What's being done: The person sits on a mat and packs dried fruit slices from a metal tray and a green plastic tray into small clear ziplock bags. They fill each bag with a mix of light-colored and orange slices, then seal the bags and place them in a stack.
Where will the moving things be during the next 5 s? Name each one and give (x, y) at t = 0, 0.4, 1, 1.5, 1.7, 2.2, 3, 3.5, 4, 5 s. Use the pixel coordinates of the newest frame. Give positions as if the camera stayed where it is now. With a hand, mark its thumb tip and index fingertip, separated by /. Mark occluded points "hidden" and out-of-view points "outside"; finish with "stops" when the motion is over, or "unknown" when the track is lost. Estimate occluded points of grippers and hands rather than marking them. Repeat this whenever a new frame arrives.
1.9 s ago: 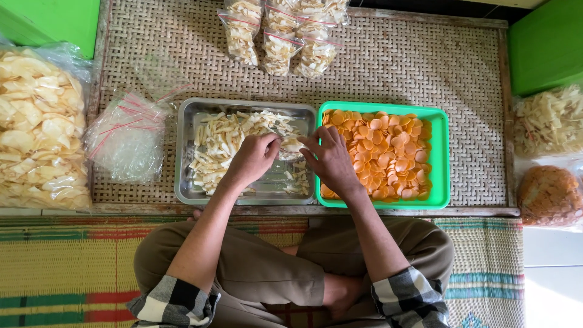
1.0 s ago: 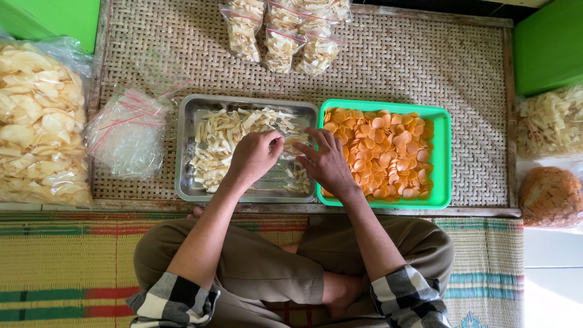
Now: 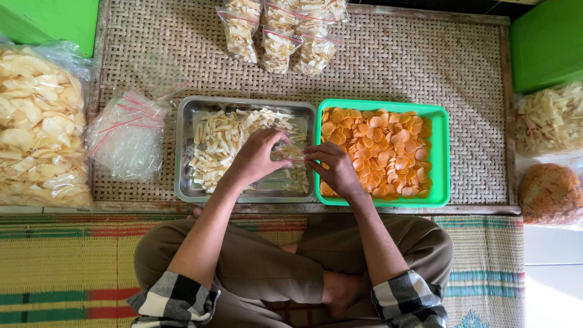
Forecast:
small ziplock bag filled with pale slices: (291, 152) (297, 157) (299, 160) (300, 161) (300, 160) (300, 160) (303, 157) (301, 158) (301, 161) (384, 41)
left hand: (291, 163)/(287, 143) (293, 158)/(292, 152) (294, 153)/(295, 155) (296, 154)/(296, 153) (295, 153)/(293, 152) (292, 154)/(288, 153) (287, 151)/(287, 153) (288, 151)/(287, 154) (284, 153)/(281, 155) (290, 144)/(289, 137)
right hand: (305, 160)/(305, 161) (306, 158)/(307, 157) (305, 154)/(305, 147) (301, 154)/(303, 154) (300, 154)/(302, 154) (301, 155)/(303, 154) (300, 152)/(303, 152) (298, 153)/(303, 154) (311, 153)/(315, 154) (389, 47)/(384, 50)

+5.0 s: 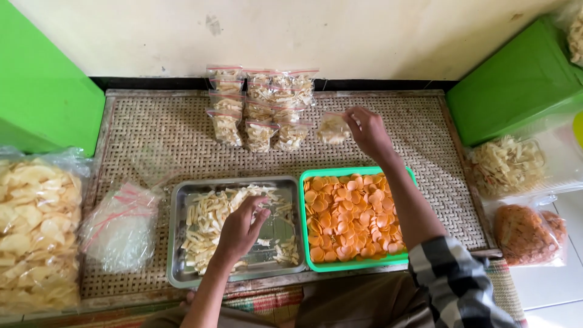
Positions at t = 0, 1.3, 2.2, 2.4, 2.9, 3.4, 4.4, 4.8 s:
small ziplock bag filled with pale slices: (333, 128) (311, 93) (290, 94) stops
left hand: (267, 209)/(266, 201) (269, 213)/(270, 210) (248, 210)/(247, 206) (237, 205)/(237, 203) (217, 200)/(214, 199) (214, 203)/(214, 202) (135, 209)/(123, 204) (142, 207)/(125, 205)
right hand: (348, 117)/(345, 119) (317, 87)/(316, 85) (329, 152)/(327, 145) (293, 222)/(292, 210) (271, 228)/(268, 218) (268, 226)/(271, 227) (269, 232)/(271, 233) (269, 232)/(271, 234)

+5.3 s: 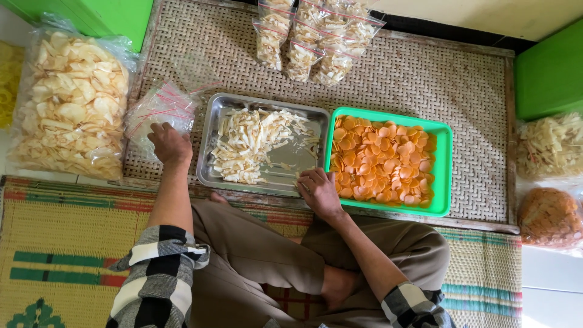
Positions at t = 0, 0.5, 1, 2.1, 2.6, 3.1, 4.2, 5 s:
small clear ziplock bag with red strip: hidden (162, 133) (161, 128) (193, 137) (193, 142) (201, 141) (258, 136) (306, 157)
left hand: (186, 135)/(168, 130) (181, 141)/(172, 137) (184, 145)/(175, 140) (202, 139)/(195, 140) (186, 133)/(191, 133) (195, 144)/(193, 151) (251, 129)/(256, 135) (305, 159)/(301, 162)
right hand: (298, 183)/(300, 183) (294, 185)/(295, 185) (240, 168)/(238, 162) (207, 132)/(192, 128) (205, 142)/(200, 140) (202, 139)/(202, 141) (261, 146)/(261, 151) (308, 161)/(310, 163)

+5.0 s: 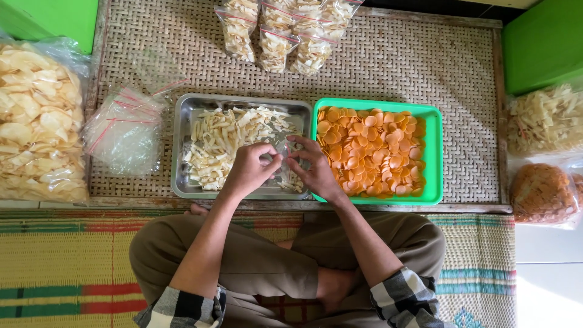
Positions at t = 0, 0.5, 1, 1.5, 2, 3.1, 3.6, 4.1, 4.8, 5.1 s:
small clear ziplock bag with red strip: (283, 157) (283, 157) (286, 157) (288, 146) (286, 156) (289, 171) (284, 167) (277, 168) (280, 162) (285, 162)
first pinch of pale dried slices: hidden hidden hidden hidden hidden hidden hidden hidden (290, 139) (303, 150)
left hand: (282, 159)/(278, 163) (269, 153)/(271, 149) (278, 156)/(282, 152) (284, 158)/(278, 149) (274, 163)/(274, 161) (277, 169)/(282, 165) (278, 162)/(280, 159) (269, 160)/(270, 160) (268, 156)/(268, 157) (272, 156)/(273, 157)
right hand: (286, 160)/(288, 162) (286, 161)/(282, 162) (283, 167)/(285, 151) (297, 159)/(301, 155) (294, 159)/(298, 160) (281, 176)/(285, 167) (290, 164)/(293, 170) (264, 129)/(252, 116) (287, 137)/(286, 137) (303, 155)/(301, 151)

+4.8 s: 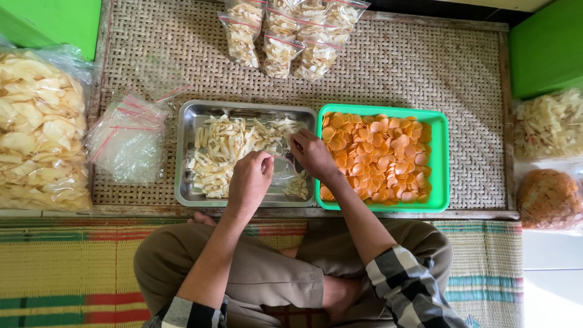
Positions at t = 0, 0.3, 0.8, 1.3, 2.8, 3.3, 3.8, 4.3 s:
first pinch of pale dried slices: (292, 143) (305, 156) (294, 159) hidden hidden hidden hidden hidden
left hand: (270, 162)/(270, 162) (274, 161)/(275, 163) (280, 160)/(280, 161) (278, 163)/(279, 162) (284, 164)/(286, 162) (282, 164)/(285, 164) (275, 164)/(281, 165) (272, 161)/(273, 160)
right hand: (289, 142)/(288, 141) (306, 160)/(304, 156) (297, 168)/(291, 164) (305, 182)/(299, 178) (297, 181)/(294, 184) (292, 188)/(287, 175) (295, 138)/(295, 136) (299, 144)/(300, 140)

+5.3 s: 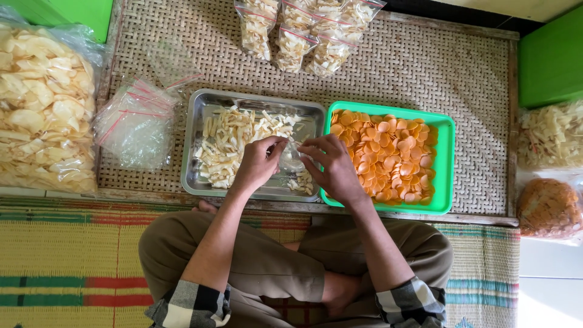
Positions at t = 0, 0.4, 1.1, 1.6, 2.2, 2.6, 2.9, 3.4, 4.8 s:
small clear ziplock bag with red strip: (291, 156) (291, 159) (287, 166) (285, 168) (289, 164) (289, 164) (289, 165) (292, 163) (295, 160)
third pinch of pale dried slices: hidden hidden hidden (291, 137) (309, 146) (295, 159) (289, 160) hidden hidden
left hand: (284, 146)/(289, 146) (285, 146)/(288, 147) (280, 156)/(282, 160) (277, 160)/(281, 159) (281, 157)/(281, 156) (283, 156)/(282, 156) (286, 155)/(288, 155) (282, 161)/(289, 153) (282, 155)/(286, 153)
right hand: (301, 161)/(298, 151) (301, 167)/(301, 172) (301, 146)/(298, 137) (284, 145)/(286, 141) (307, 154)/(307, 150) (298, 163)/(299, 161) (290, 164)/(294, 163) (298, 170)/(297, 165) (313, 170)/(309, 173)

